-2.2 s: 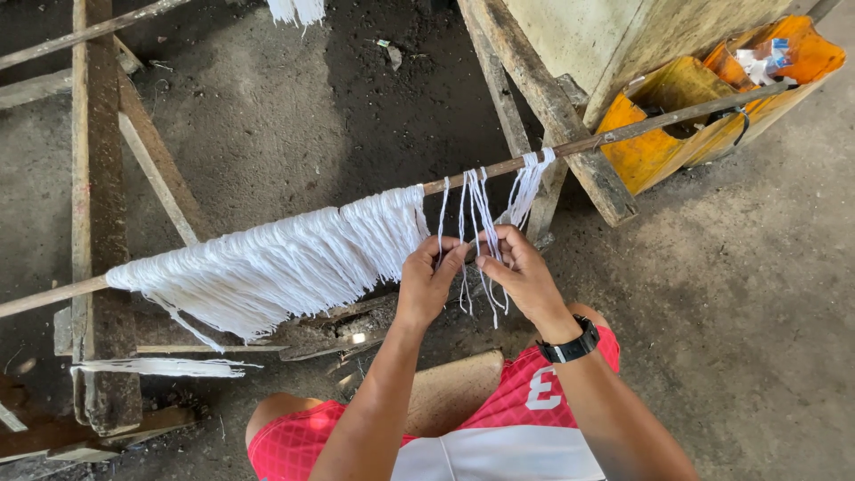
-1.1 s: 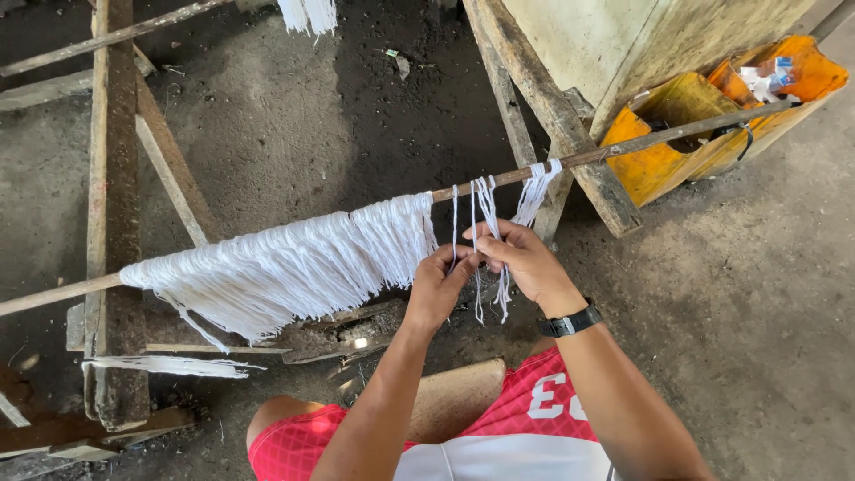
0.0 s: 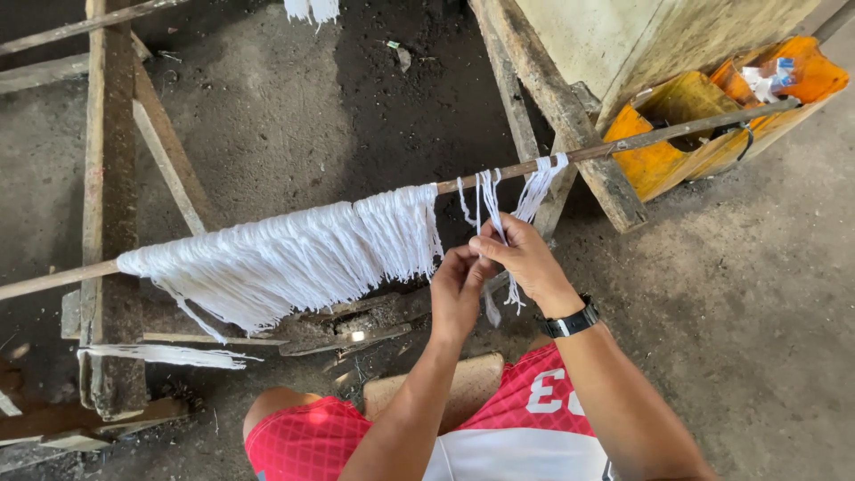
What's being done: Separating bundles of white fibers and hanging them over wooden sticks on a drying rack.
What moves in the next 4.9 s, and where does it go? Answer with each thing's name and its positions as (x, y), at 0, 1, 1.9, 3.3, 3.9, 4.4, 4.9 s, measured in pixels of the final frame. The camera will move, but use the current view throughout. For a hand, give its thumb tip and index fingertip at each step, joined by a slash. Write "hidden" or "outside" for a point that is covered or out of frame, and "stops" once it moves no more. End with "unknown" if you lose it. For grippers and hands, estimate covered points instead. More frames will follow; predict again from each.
small bundle of white fibers: (492, 214) (492, 219) (493, 217) (490, 221) (497, 204) (555, 195) (528, 197)
left hand: (490, 260)/(487, 254) (467, 256)/(478, 270) (463, 274)/(482, 296) (477, 297)/(479, 305) (523, 225)/(487, 189) (528, 222)/(509, 191) (410, 227)/(373, 173)
right hand: (465, 241)/(475, 237) (465, 250)/(463, 244) (463, 264)/(465, 266) (484, 258)/(472, 264) (491, 288)/(495, 289) (511, 305)/(516, 292) (513, 177)/(549, 158)

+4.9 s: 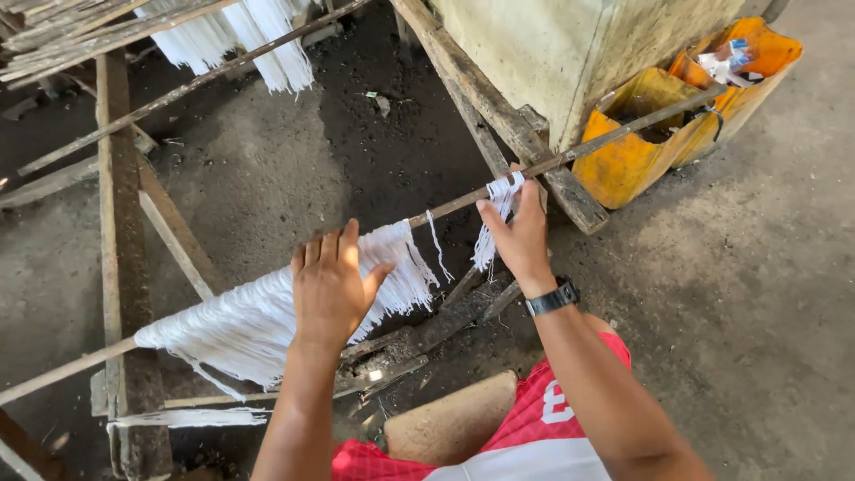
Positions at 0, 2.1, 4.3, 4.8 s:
long dark wooden stick: (194, 84) (194, 84) (171, 52) (321, 184)
left hand: (392, 263)/(350, 221) (381, 255)/(348, 225) (39, 216)/(38, 219) unknown
right hand: (479, 202)/(510, 179) outside (452, 341)/(446, 336) (503, 213)/(531, 185)

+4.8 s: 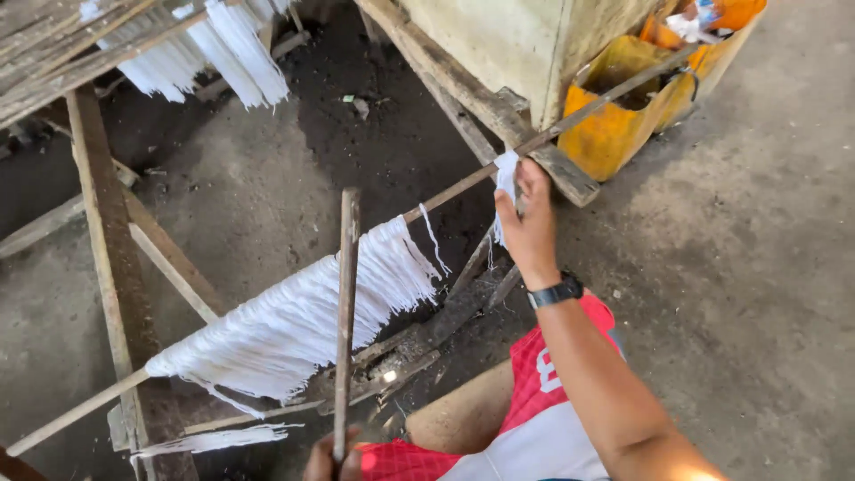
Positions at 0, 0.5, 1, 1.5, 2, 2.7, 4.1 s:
small bundle of white fibers: (505, 191) (505, 175) (502, 202) (534, 210) (513, 203) (518, 206) (485, 219)
long dark wooden stick: (302, 177) (426, 262) (431, 251) (410, 305) (416, 321) (403, 328) (437, 293)
right hand: (501, 191)/(525, 160) (496, 167)/(511, 161) (512, 165)/(512, 164) (518, 160)/(515, 154) (506, 148)/(508, 153) (507, 151)/(508, 161) (497, 135)/(487, 143)

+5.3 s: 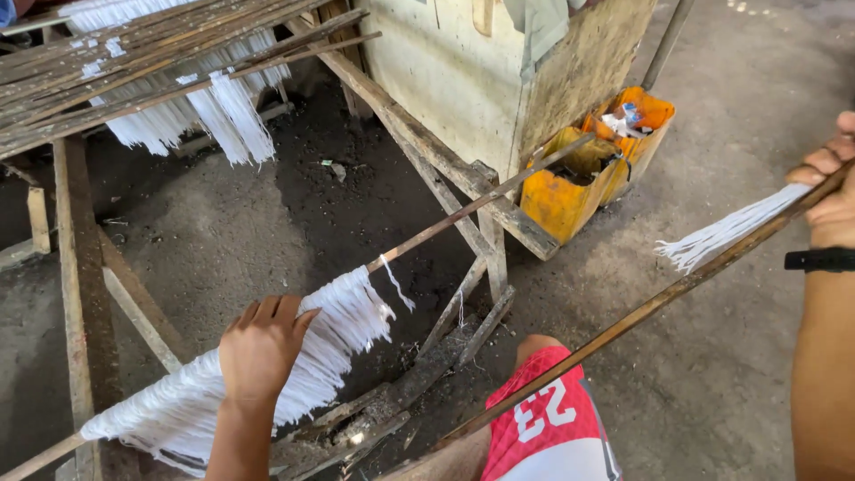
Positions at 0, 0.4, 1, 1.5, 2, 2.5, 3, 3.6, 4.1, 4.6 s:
small bundle of white fibers: (739, 224) (749, 200) (453, 237) (282, 94) (290, 233) (285, 208) (289, 217) (267, 167) (244, 156) (223, 118)
long dark wooden stick: (628, 321) (656, 333) (430, 246) (179, 44) (303, 172) (307, 170) (305, 172) (281, 123) (268, 120) (246, 114)
left hand: (319, 312)/(295, 309) outside/(429, 465) (353, 354)/(338, 346) (110, 77)/(100, 94) (179, 216)/(158, 206) (243, 206)/(222, 221) (262, 201)/(239, 212) (241, 153)/(217, 167) (222, 149)/(211, 164) (218, 135)/(202, 148)
right hand: outside/(851, 133) outside (447, 262)/(416, 258) (427, 211)/(426, 184) (423, 213)/(427, 209) (428, 211)/(426, 207) (429, 207)/(428, 208) (414, 146)/(412, 132) (328, 77)/(347, 59) (341, 80)/(360, 72)

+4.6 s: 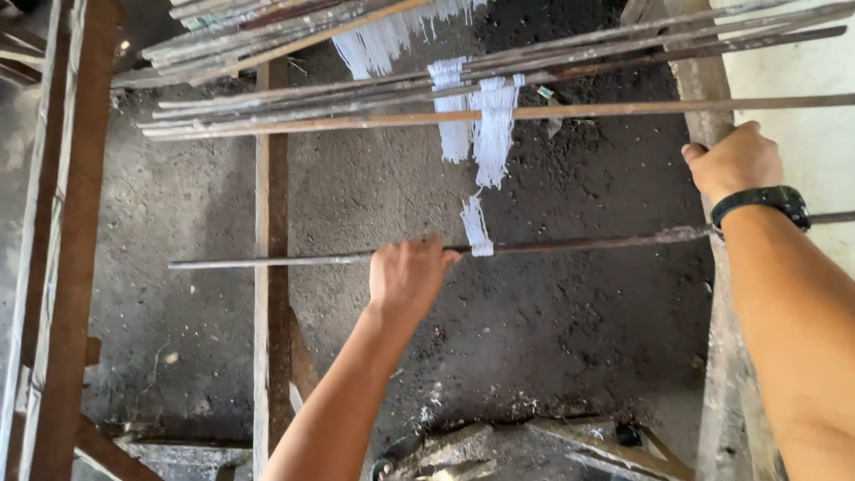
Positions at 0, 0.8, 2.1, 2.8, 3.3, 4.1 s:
small bundle of white fibers: (477, 227) (483, 256) stops
long dark wooden stick: (514, 247) (487, 231) stops
bundle of bare wooden sticks: hidden outside outside outside outside (480, 404)
left hand: (458, 257)/(430, 262) (418, 140)/(408, 123) (421, 35)/outside (395, 18)/outside outside (389, 403)/(391, 375)
right hand: (688, 146)/(736, 147) (691, 127)/(731, 144) (686, 126)/(722, 143) (684, 118)/(719, 132) (692, 129)/(730, 137) outside

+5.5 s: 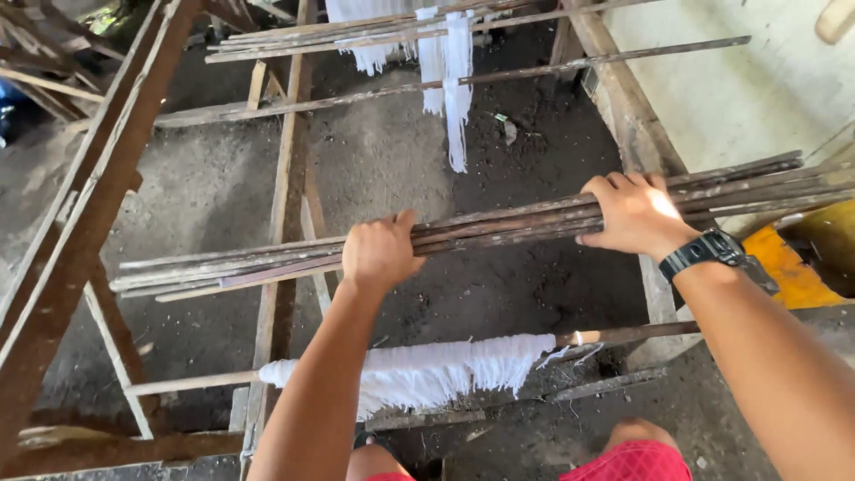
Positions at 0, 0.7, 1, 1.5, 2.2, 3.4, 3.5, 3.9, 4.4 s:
bundle of bare wooden sticks: (481, 230) (480, 245) (472, 228) (490, 210) (504, 207) (494, 204) (496, 202) (463, 218) (441, 202)
left hand: (421, 262)/(404, 233) (435, 277)/(401, 249) (431, 246)/(400, 231) (414, 235)/(393, 213) (416, 231)/(398, 209) (418, 226)/(401, 197) (416, 225)/(401, 196) (419, 232)/(398, 210) (446, 220)/(420, 190)
right hand: (585, 240)/(590, 195) (579, 252)/(586, 208) (577, 238)/(587, 204) (561, 227)/(587, 200) (548, 175)/(546, 166) unknown

